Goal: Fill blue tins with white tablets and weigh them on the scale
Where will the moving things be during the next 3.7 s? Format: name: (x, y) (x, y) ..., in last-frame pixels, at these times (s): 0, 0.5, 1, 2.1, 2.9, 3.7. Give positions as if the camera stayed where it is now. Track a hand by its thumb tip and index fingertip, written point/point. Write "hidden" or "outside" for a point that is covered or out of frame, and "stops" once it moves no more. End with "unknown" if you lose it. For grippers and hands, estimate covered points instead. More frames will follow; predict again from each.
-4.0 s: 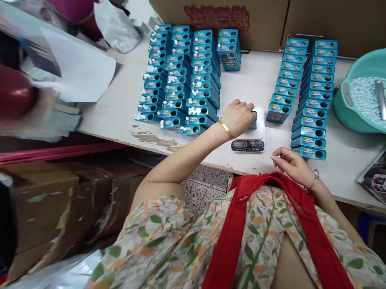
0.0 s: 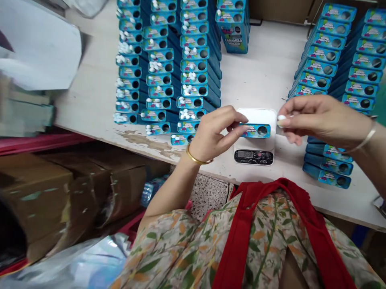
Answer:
blue tin: (255, 131) (253, 131) (253, 131) (264, 130) (297, 134) (297, 134)
blue tin: (233, 31) (233, 31) (233, 31) (233, 31) (237, 28) (266, 137)
small bunch of white tablets: (282, 120) (274, 124) (275, 121) (339, 131) outside hidden
left hand: (250, 128)/(248, 125) (233, 142)/(233, 142) (231, 142)/(231, 144) (266, 143)/(270, 122) (250, 32)/(242, 27) (265, 130)/(270, 122)
right hand: (270, 120)/(273, 125) (261, 131)/(266, 128) (254, 131)/(267, 123) (334, 132)/(344, 128) outside/(383, 151) (308, 176)/(307, 165)

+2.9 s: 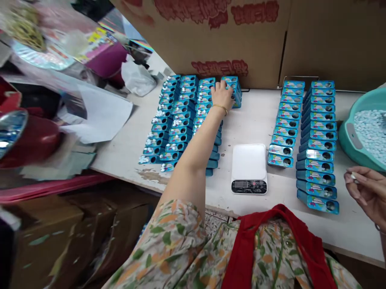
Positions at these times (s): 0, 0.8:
blue tin: (229, 96) (251, 165)
left hand: (240, 95)/(233, 94) (253, 161)/(257, 155)
right hand: (349, 173)/(347, 172) (282, 198)/(288, 190)

